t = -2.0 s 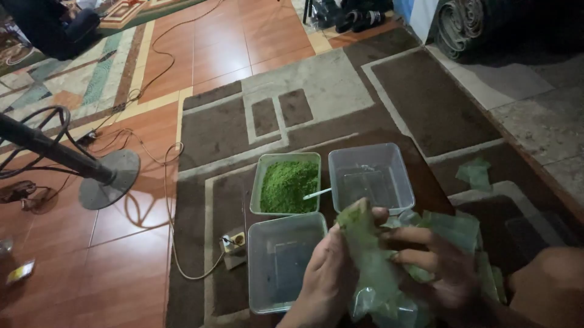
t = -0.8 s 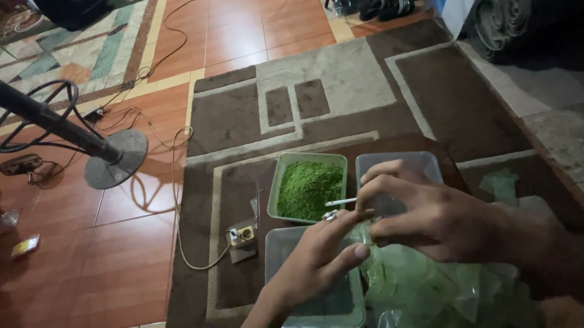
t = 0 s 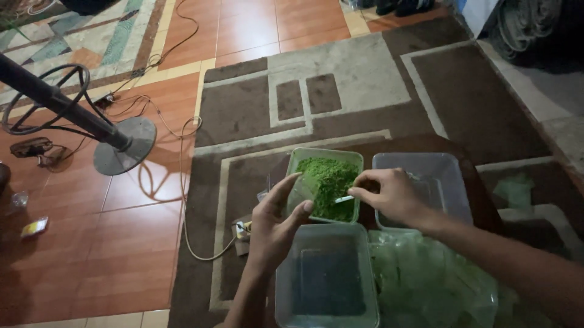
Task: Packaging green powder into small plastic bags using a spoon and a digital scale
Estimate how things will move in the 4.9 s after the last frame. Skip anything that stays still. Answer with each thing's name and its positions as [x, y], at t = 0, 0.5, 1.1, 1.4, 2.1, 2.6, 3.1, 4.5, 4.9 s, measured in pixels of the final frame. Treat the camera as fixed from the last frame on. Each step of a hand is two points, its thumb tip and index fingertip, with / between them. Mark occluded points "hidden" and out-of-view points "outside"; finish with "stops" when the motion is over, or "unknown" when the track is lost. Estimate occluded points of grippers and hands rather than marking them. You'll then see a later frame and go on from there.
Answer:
small clear plastic bag: [300, 194] [297, 189] [299, 187] [299, 188] [290, 186] [289, 182] [282, 185] [299, 193] [300, 191]
white plastic spoon: [346, 198] [341, 184] [349, 167] [349, 162] [348, 167] [341, 165] [335, 170] [357, 165] [362, 160]
left hand: [315, 205]/[301, 174] [311, 199]/[297, 172] [317, 197]/[299, 172] [318, 198]/[303, 174] [308, 193]/[292, 172] [307, 188]/[292, 170] [303, 191]/[286, 168] [318, 205]/[304, 178] [317, 201]/[306, 177]
right hand: [351, 190]/[353, 186] [346, 179]/[344, 171] [349, 166]/[347, 164] [357, 157]/[354, 157] [350, 167]/[349, 169] [343, 159]/[342, 160] [343, 176]/[336, 171] [364, 159]/[362, 162] [377, 149]/[373, 151]

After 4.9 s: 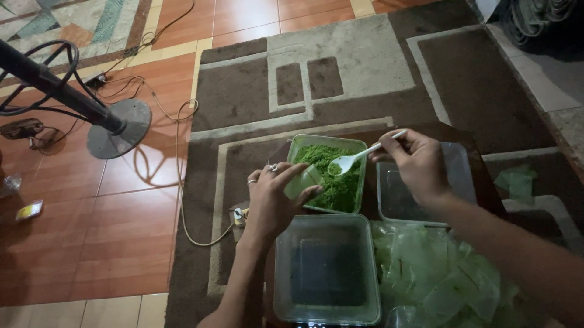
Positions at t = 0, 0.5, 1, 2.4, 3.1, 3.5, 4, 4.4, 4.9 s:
small clear plastic bag: [302, 182] [311, 176] [313, 176] [294, 159] [301, 165] [310, 175] [314, 169] [284, 160] [295, 158]
left hand: [320, 193]/[308, 167] [322, 185]/[314, 163] [330, 189]/[318, 163] [308, 171]/[295, 143] [319, 176]/[302, 149] [325, 188]/[316, 160] [332, 178]/[319, 153] [277, 152]/[285, 134] [302, 162]/[296, 136]
right hand: [384, 140]/[380, 143] [381, 128]/[377, 135] [375, 133]/[370, 137] [381, 137]/[378, 139] [385, 136]/[382, 141] [392, 123]/[387, 132] [376, 146]/[370, 148] [376, 141]/[376, 143] [377, 146]/[372, 148]

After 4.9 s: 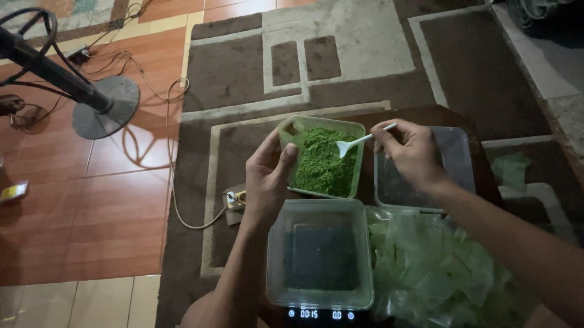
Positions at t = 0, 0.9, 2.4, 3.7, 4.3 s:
small clear plastic bag: [291, 141] [304, 149] [280, 151] [305, 151] [309, 158]
white plastic spoon: [365, 138] [367, 138] [372, 133] [356, 152] [384, 117]
left hand: [299, 146]/[293, 118] [321, 162]/[308, 130] [263, 134]/[284, 119] [318, 163]/[308, 134] [318, 170]/[312, 141]
right hand: [377, 130]/[372, 132] [384, 125]/[378, 130] [385, 121]/[382, 123] [367, 147]/[364, 147] [413, 95]/[405, 103]

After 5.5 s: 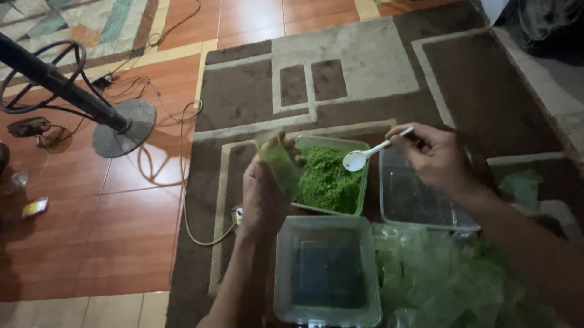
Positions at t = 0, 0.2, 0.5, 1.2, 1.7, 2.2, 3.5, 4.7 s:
small clear plastic bag: [279, 163] [262, 174] [263, 177] [299, 169] [308, 167] [326, 177] [259, 174] [258, 166]
white plastic spoon: [377, 149] [378, 150] [382, 145] [373, 159] [381, 149] [370, 154] [370, 166] [377, 158]
left hand: [260, 160]/[279, 135] [227, 175]/[251, 153] [225, 181]/[264, 153] [297, 172]/[302, 146] [326, 176]/[313, 150] [341, 191]/[334, 164] [227, 171]/[255, 142] [224, 165]/[259, 135]
right hand: [395, 142]/[389, 138] [398, 146]/[390, 138] [395, 139]/[391, 137] [383, 151]/[379, 155] [403, 131]/[396, 138] [384, 141]/[376, 143] [381, 154]/[378, 157] [395, 142]/[388, 145]

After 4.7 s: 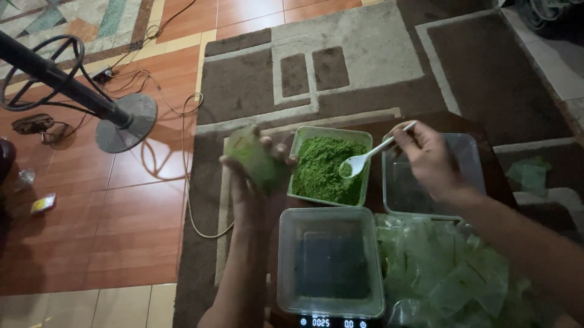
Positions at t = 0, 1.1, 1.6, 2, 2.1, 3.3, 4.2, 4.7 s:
small clear plastic bag: [256, 159] [279, 151] [301, 169] [348, 187] [354, 189] [376, 200] [341, 230] [341, 230]
white plastic spoon: [377, 149] [401, 112] [368, 162] stops
left hand: [222, 159]/[256, 127] [267, 154]/[284, 130] [261, 167]/[292, 147] [337, 195]/[358, 168] [344, 198]/[365, 174] [278, 160]/[275, 145] [270, 157]/[265, 143] [266, 164]/[260, 149]
right hand: [395, 131]/[389, 135] [436, 104]/[425, 106] [377, 142]/[391, 108] [372, 185]/[368, 183] [377, 187]/[376, 188] [386, 202]/[394, 197] [347, 226]/[347, 195] [349, 227]/[348, 201]

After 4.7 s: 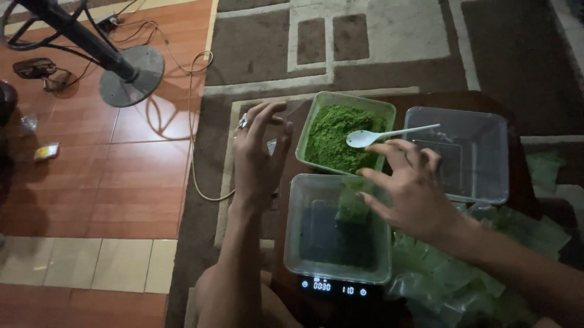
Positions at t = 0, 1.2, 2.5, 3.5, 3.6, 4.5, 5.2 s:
small clear plastic bag: [354, 200] [473, 133] [476, 128] [475, 127] [474, 128] [471, 135] [478, 140]
left hand: [288, 124]/[285, 107] [294, 126]/[294, 111] [293, 132]/[293, 110] [297, 135]/[297, 118] [296, 134]/[296, 117] [302, 137]/[302, 113] [304, 137]/[303, 115]
right hand: [363, 199]/[364, 173] [490, 132]/[488, 124] [471, 219]/[476, 214] [489, 130]/[499, 110] [488, 132]/[497, 112] [494, 122]/[490, 127] [499, 128]/[499, 133]

